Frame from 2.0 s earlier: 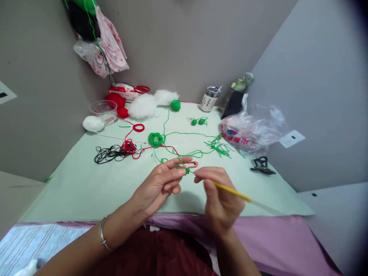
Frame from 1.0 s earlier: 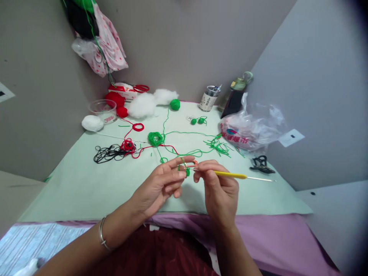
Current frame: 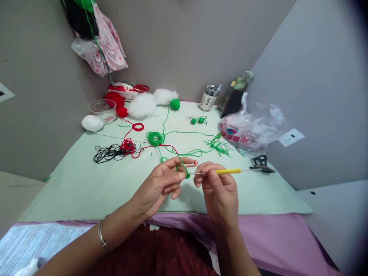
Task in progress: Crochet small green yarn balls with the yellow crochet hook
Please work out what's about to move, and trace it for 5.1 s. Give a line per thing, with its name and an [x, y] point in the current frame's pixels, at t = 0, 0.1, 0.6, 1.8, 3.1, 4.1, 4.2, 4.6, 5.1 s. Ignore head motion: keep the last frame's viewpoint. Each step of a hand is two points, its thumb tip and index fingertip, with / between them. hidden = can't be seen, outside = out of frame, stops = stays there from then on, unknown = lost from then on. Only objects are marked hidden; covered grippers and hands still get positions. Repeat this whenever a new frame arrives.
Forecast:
yellow crochet hook: [225, 172] [222, 177] [215, 204] [219, 183] [212, 181] [221, 170] [224, 170] [221, 202] [228, 175]
left hand: [191, 174]/[195, 163] [193, 176]/[196, 163] [190, 170]/[191, 159] [193, 172]/[195, 159] [190, 171]/[190, 156] [189, 167]/[187, 152] [188, 167]/[187, 152] [190, 169]/[187, 154] [191, 169]/[191, 154]
right hand: [208, 169]/[200, 172] [202, 171]/[195, 172] [193, 183]/[185, 176] [196, 173]/[189, 171] [191, 169]/[194, 169] [205, 167]/[197, 167] [208, 168]/[199, 168] [195, 182]/[188, 174] [206, 171]/[199, 169]

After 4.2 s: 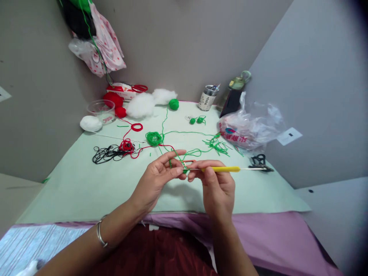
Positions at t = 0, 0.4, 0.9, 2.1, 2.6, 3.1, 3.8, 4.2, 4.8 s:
yellow crochet hook: [222, 169] [219, 201] [226, 174] [226, 168] [221, 200] [226, 177] [198, 203] [218, 178] [223, 194]
left hand: [186, 166]/[186, 152] [188, 169]/[185, 154] [189, 168]/[189, 153] [189, 172]/[190, 155] [189, 174]/[189, 155] [190, 170]/[192, 159] [190, 170]/[193, 159] [193, 174]/[196, 159] [190, 169]/[193, 158]
right hand: [206, 167]/[197, 167] [193, 181]/[187, 173] [204, 170]/[197, 168] [211, 167]/[201, 168] [197, 182]/[188, 177] [206, 171]/[198, 169] [191, 178]/[184, 172] [200, 170]/[193, 168] [201, 180]/[192, 175]

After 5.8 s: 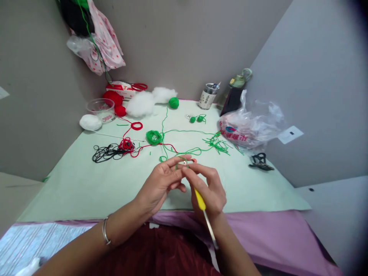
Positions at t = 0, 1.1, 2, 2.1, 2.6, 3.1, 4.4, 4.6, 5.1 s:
yellow crochet hook: [200, 199] [198, 201] [218, 180] [223, 174] [193, 199] [223, 175] [231, 176] [219, 176] [211, 200]
right hand: [191, 176]/[184, 170] [194, 179]/[184, 173] [200, 170]/[193, 168] [204, 168]/[195, 167] [189, 180]/[178, 173] [204, 168]/[195, 166] [206, 169]/[199, 166] [202, 168]/[195, 167] [194, 179]/[185, 172]

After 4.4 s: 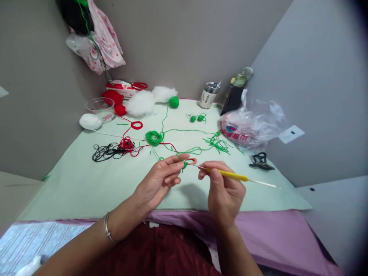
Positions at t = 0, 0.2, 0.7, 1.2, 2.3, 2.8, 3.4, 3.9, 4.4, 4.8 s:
yellow crochet hook: [231, 175] [219, 176] [211, 200] [220, 177] [223, 172] [229, 180] [220, 191] [212, 196] [207, 197] [221, 189]
small green crochet piece: [185, 165] [190, 169] [187, 168] [189, 171] [189, 169] [187, 169] [183, 168] stops
right hand: [206, 169]/[199, 166] [202, 168]/[195, 166] [194, 179]/[185, 172] [202, 169]/[193, 166] [208, 167]/[199, 166] [209, 173]/[199, 169] [196, 179]/[187, 176] [193, 178]/[185, 175] [192, 178]/[185, 172] [197, 177]/[191, 171]

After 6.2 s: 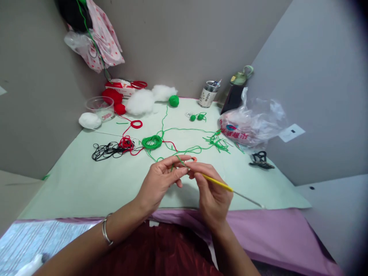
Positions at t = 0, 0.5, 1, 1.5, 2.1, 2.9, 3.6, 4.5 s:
yellow crochet hook: [217, 182] [204, 193] [232, 169] [224, 166] [234, 187] [202, 207] [219, 186] [231, 172]
small green crochet piece: [189, 169] [185, 165] [182, 162] [188, 170] [189, 169] [187, 168] [190, 170] [189, 172]
right hand: [194, 174]/[187, 167] [195, 170]/[188, 165] [206, 165]/[198, 163] [211, 162]/[202, 164] [206, 178]/[197, 175] [188, 180]/[181, 173] [194, 174]/[187, 169] [213, 169]/[201, 169]

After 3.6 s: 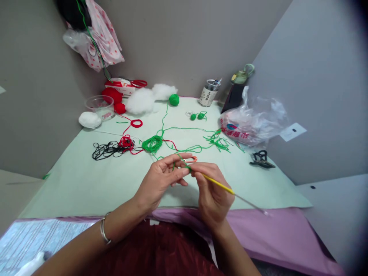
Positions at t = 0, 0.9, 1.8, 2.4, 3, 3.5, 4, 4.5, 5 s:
yellow crochet hook: [219, 185] [231, 171] [226, 174] [231, 173] [208, 208] [226, 176] [231, 171] [223, 166] [229, 169]
right hand: [193, 173]/[187, 168] [212, 168]/[200, 168] [204, 167]/[196, 165] [212, 170]/[201, 169] [195, 180]/[186, 174] [207, 168]/[199, 167] [208, 167]/[200, 165] [212, 164]/[203, 166] [215, 167]/[203, 168]

